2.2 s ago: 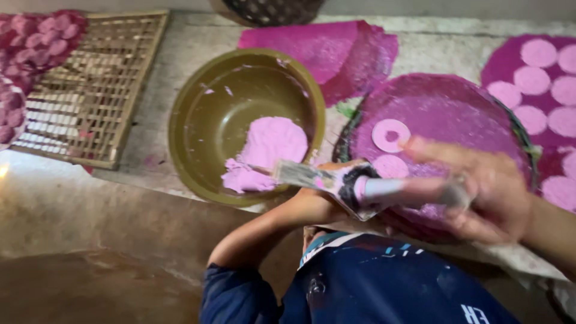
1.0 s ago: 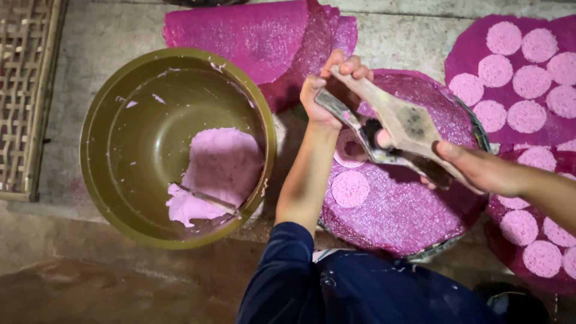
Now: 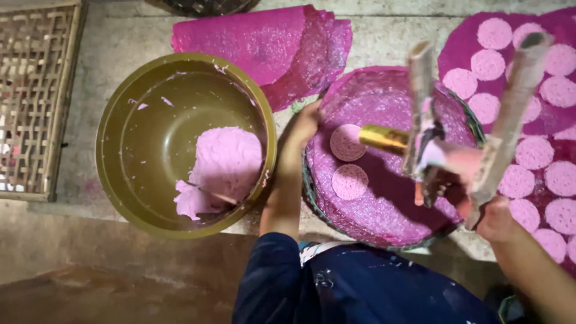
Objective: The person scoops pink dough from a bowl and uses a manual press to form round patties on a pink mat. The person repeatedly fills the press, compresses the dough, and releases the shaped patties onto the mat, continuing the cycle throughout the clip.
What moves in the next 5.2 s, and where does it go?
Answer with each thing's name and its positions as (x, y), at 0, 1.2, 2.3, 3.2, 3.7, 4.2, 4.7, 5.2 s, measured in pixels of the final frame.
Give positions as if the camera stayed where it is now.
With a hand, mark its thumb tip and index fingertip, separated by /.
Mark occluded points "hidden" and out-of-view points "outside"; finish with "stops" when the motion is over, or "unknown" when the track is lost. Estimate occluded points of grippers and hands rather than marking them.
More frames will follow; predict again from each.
wooden hand press with brass barrel: (441, 153) (519, 191) (392, 161) (366, 149) (377, 148) (374, 150) (444, 148) (423, 144)
small white ring mold: (348, 142) (406, 189) (355, 171) (355, 171) (355, 171) (355, 171) (363, 167) (354, 138)
left hand: (322, 111)/(326, 101) (400, 212)/(398, 156) (318, 108)/(329, 109) (304, 93)/(313, 98) (318, 93)/(325, 97) (317, 101)/(335, 98) (359, 189)/(356, 138) (364, 136)/(359, 104)
right hand: (505, 198)/(434, 166) (554, 259)/(479, 203) (428, 173)/(427, 206) (392, 166)/(399, 192) (403, 160)/(405, 183) (400, 173)/(393, 179) (478, 188)/(441, 181) (451, 174)/(424, 188)

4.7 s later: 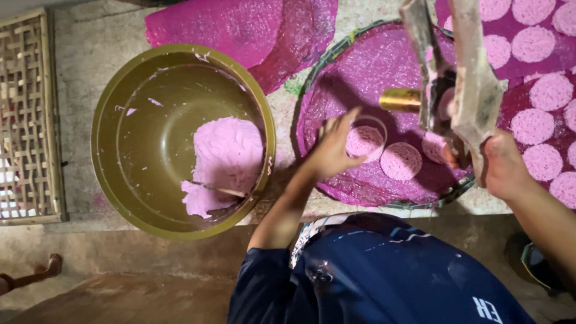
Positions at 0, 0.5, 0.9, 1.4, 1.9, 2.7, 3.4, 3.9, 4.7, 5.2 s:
wooden hand press with brass barrel: (450, 103) (427, 102) (373, 93) (364, 95) (356, 100) (364, 77) (495, 81) outside (388, 307) (198, 282)
small white ring mold: (366, 138) (352, 110) (349, 120) (349, 120) (349, 120) (349, 120) (359, 112) (363, 88) (359, 56) (359, 56)
left hand: (366, 161)/(354, 109) (363, 105)/(352, 72) (293, 49)/(309, 58) (294, 62)/(303, 73) (288, 58)/(296, 72) (318, 46)/(324, 44) (361, 119)/(331, 86) (372, 100)/(335, 64) outside/(404, 295) (191, 285)/(198, 264)
right hand: (492, 140)/(451, 139) (461, 130)/(434, 149) (408, 96)/(426, 125) (394, 97)/(415, 119) (383, 102)/(397, 118) (397, 79)/(399, 90) (515, 115)/(474, 116) outside/(544, 171) outside/(433, 273) (289, 285)/(282, 263)

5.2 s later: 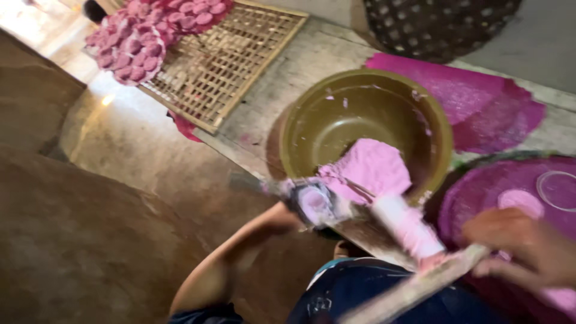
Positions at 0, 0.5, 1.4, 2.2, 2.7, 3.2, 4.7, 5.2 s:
wooden hand press with brass barrel: (347, 221) (296, 130) (294, 124) (328, 142) (307, 109) (312, 112) (303, 108) (320, 109)
thin dough spatula: (353, 185) (374, 180) (355, 175) (351, 152) (343, 157) (359, 147) (349, 156) (363, 129)
left hand: (322, 221)/(335, 213) (309, 147)/(307, 135) (305, 124)/(296, 105) (329, 145)/(332, 128) (318, 122)/(308, 100) (319, 118)/(301, 91) (314, 117)/(309, 98) (313, 112)/(309, 77)
right hand: (474, 273)/(467, 255) (363, 167)/(373, 147) (366, 191)/(353, 178) (362, 160)/(357, 147) (355, 173)/(351, 153) (379, 165)/(373, 150) (359, 170)/(356, 157) (372, 142)/(362, 127)

